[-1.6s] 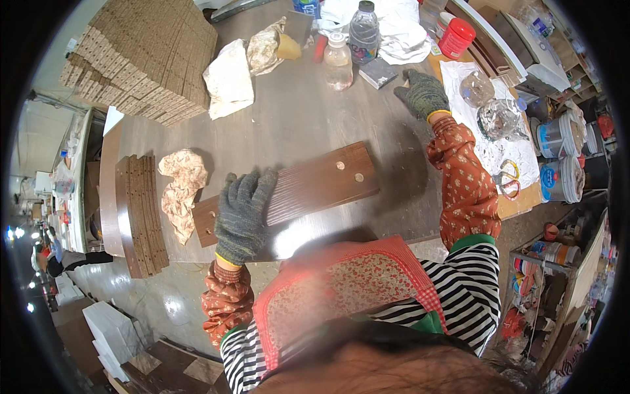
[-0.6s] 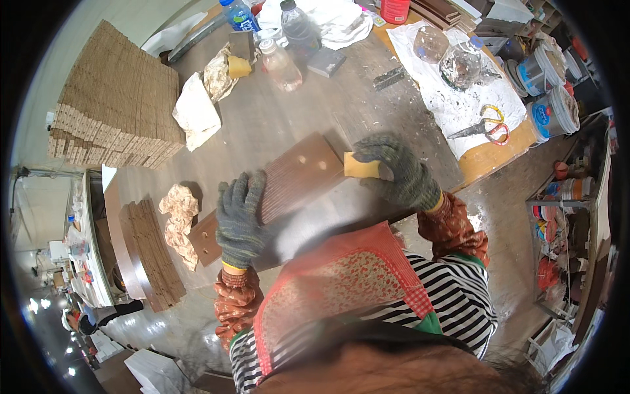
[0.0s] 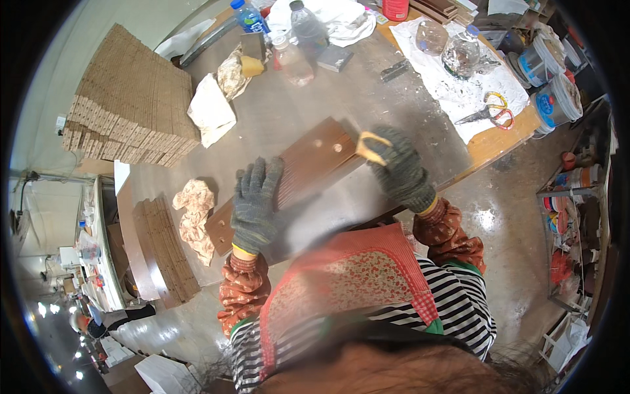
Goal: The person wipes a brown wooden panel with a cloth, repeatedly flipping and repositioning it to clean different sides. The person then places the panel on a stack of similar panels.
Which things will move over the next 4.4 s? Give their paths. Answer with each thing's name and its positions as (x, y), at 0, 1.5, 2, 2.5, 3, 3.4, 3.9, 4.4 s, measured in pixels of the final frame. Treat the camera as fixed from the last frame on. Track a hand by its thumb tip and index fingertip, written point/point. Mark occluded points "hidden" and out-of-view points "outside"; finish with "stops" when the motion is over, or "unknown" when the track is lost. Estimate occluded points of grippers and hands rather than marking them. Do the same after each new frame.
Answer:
brown wooden panel: (287, 177) (280, 186) (284, 184) (283, 177) (283, 175) (285, 177) (283, 182) (263, 196)
yellow sanding pad: (371, 148) (260, 231) (319, 198) (338, 175) (344, 161) (376, 138) (370, 130) (256, 160)
left hand: (296, 205)/(276, 163) (236, 213)/(237, 200) (231, 211)/(232, 196) (224, 213)/(226, 198) (220, 214)/(221, 199) (217, 217)/(218, 200) (216, 217)/(206, 202) (299, 215)/(279, 194)
right hand: (373, 160)/(370, 139) (261, 270)/(256, 238) (308, 215)/(303, 199) (332, 195)/(323, 178) (348, 178)/(341, 160) (377, 157)/(366, 141) (389, 137)/(375, 121) (267, 171)/(249, 166)

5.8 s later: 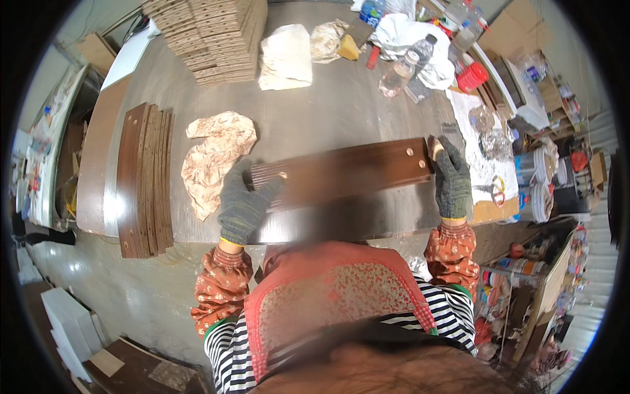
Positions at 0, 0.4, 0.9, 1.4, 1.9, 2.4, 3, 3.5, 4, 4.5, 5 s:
brown wooden panel: (343, 171) (320, 167) (291, 170) (299, 164) (314, 158) (311, 159) (310, 152) (309, 151) (321, 152) (322, 160) (326, 170)
yellow sanding pad: (437, 148) (411, 135) (375, 130) (387, 121) (219, 171) (411, 117) (420, 110) (427, 121) (422, 142) (414, 130) (420, 154)
left hand: (275, 181)/(252, 165) (242, 182)/(245, 174) (234, 184)/(232, 167) (238, 185)/(236, 165) (236, 192)/(229, 170) (233, 186)/(231, 166) (224, 184)/(223, 171) (213, 181)/(211, 170) (214, 175)/(219, 163) (220, 171)/(224, 164) (227, 182)/(224, 175)
right hand: (443, 150)/(440, 138) (416, 139)/(414, 126) (382, 147)/(373, 125) (382, 138)/(376, 122) (239, 200)/(220, 179) (405, 140)/(402, 121) (413, 126)/(413, 113) (428, 127)/(430, 110) (425, 147)/(425, 131) (416, 141)/(422, 123) (426, 166)/(433, 150)

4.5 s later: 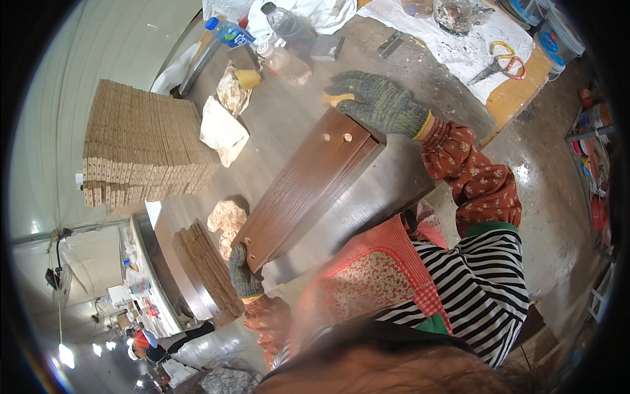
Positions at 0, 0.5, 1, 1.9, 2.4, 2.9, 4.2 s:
brown wooden panel: (299, 185) (308, 190) (313, 185) (310, 196) (302, 198) (299, 198) (296, 204)
yellow sanding pad: (338, 98) (356, 119) (398, 79) (384, 89) stops
crumpled peach cloth: (226, 223) (226, 223) (226, 223) (219, 265) (250, 247) (232, 279) (240, 259)
left hand: (235, 248)/(240, 238) (243, 252)/(244, 245) (245, 247)/(248, 251) (213, 259)/(212, 256) (274, 236)/(254, 233) (236, 266)/(227, 270) (262, 266)/(243, 263)
right hand: (344, 109)/(334, 87) (370, 127)/(356, 109) (400, 91)/(384, 59) (336, 201)/(299, 168) (328, 210)/(284, 172) (324, 210)/(281, 173) (330, 205)/(291, 171)

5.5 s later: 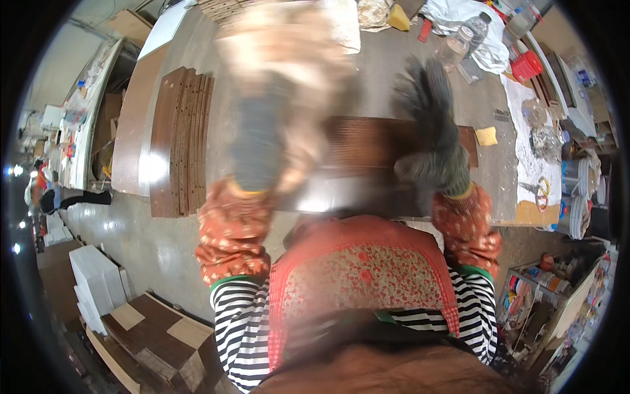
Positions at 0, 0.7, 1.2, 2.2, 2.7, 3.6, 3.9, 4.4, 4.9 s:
brown wooden panel: (379, 143) (379, 143) (379, 143) (379, 143) (370, 145) (363, 145) (379, 125) (375, 133) (382, 140)
crumpled peach cloth: (285, 79) (381, 126) (437, 134) (457, 158) (419, 161) (414, 145) (339, 130) (465, 125) (496, 151)
left hand: (271, 78)/(264, 62) (335, 169)/(332, 114) (338, 173)/(337, 117) (333, 172)/(337, 116) (300, 175)/(314, 137) (299, 153)/(305, 131) (286, 151)/(288, 136) (300, 150)/(302, 116) (265, 152)/(289, 134)
right hand: (377, 159)/(397, 98) (329, 129)/(336, 103) (477, 156)/(468, 132) (432, 160)/(439, 131) (378, 176)/(398, 142) (390, 149)/(387, 116) (284, 154)/(274, 129) (449, 112)/(450, 92) (506, 150)/(511, 134)

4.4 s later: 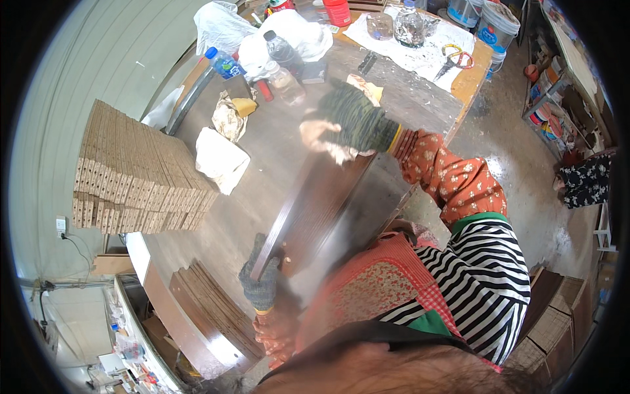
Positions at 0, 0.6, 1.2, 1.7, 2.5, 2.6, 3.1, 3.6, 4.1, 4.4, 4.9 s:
brown wooden panel: (307, 197) (319, 192) (330, 180) (334, 178) (327, 179) (328, 179) (324, 190) (322, 192) (316, 201) (322, 207) (317, 191)
crumpled peach cloth: (335, 126) (387, 94) (356, 130) (359, 135) (373, 104) (364, 109) (340, 147) (342, 117) (345, 120) (338, 124) (377, 114)
left hand: (279, 258)/(259, 239) (265, 279)/(264, 256) (338, 218)/(297, 182) (342, 216)/(300, 184) (348, 209)/(299, 183) (347, 209)/(299, 184) (352, 200)/(307, 175) (342, 197)/(305, 167) (286, 266)/(282, 276) (307, 282)/(310, 284) (292, 288)/(281, 267)
right hand: (314, 137)/(302, 123) (391, 82)/(378, 70) (358, 151)/(339, 130) (369, 157)/(352, 141) (368, 101)/(351, 92) (367, 110)/(347, 99) (350, 154)/(319, 139) (341, 119)/(320, 101) (330, 119)/(315, 109) (321, 120)/(305, 115) (378, 116)/(356, 98)

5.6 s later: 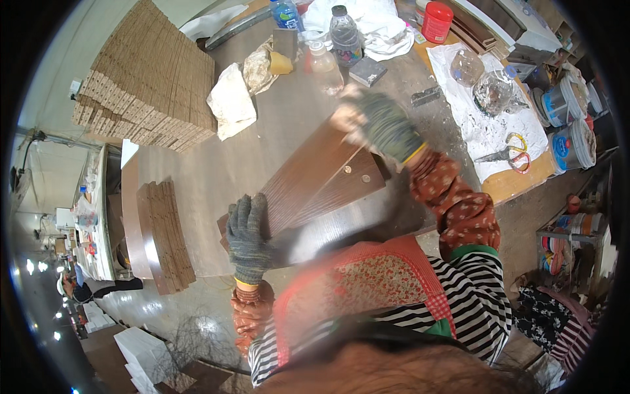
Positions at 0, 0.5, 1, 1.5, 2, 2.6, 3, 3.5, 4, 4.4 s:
brown wooden panel: (300, 177) (331, 159) (297, 195) (297, 195) (297, 195) (295, 204) (305, 202) (292, 207) (298, 200) (303, 193)
yellow sanding pad: (404, 132) (404, 132) (404, 132) (404, 132) (404, 132) (404, 132) (404, 132) (404, 132) (401, 127) (381, 139)
crumpled peach cloth: (352, 116) (246, 199) (235, 205) (237, 208) (233, 209) (203, 222) (209, 214) (190, 211) (201, 232) (201, 232)
left hand: (286, 235)/(257, 200) (265, 222)/(232, 193) (248, 219)/(232, 208) (259, 217)/(236, 206) (251, 216)/(230, 206) (228, 232)/(214, 225) (227, 229)/(205, 220) (199, 213)/(173, 204) (309, 229)/(299, 180) (318, 219)/(312, 172)
right hand: (348, 133)/(344, 113) (257, 205)/(238, 136) (312, 176)/(297, 160) (311, 179)/(297, 166) (317, 177)/(302, 161) (336, 168)/(312, 153) (334, 167)/(310, 151) (422, 136)/(416, 108) (403, 134)/(395, 113) (381, 151)/(374, 125)

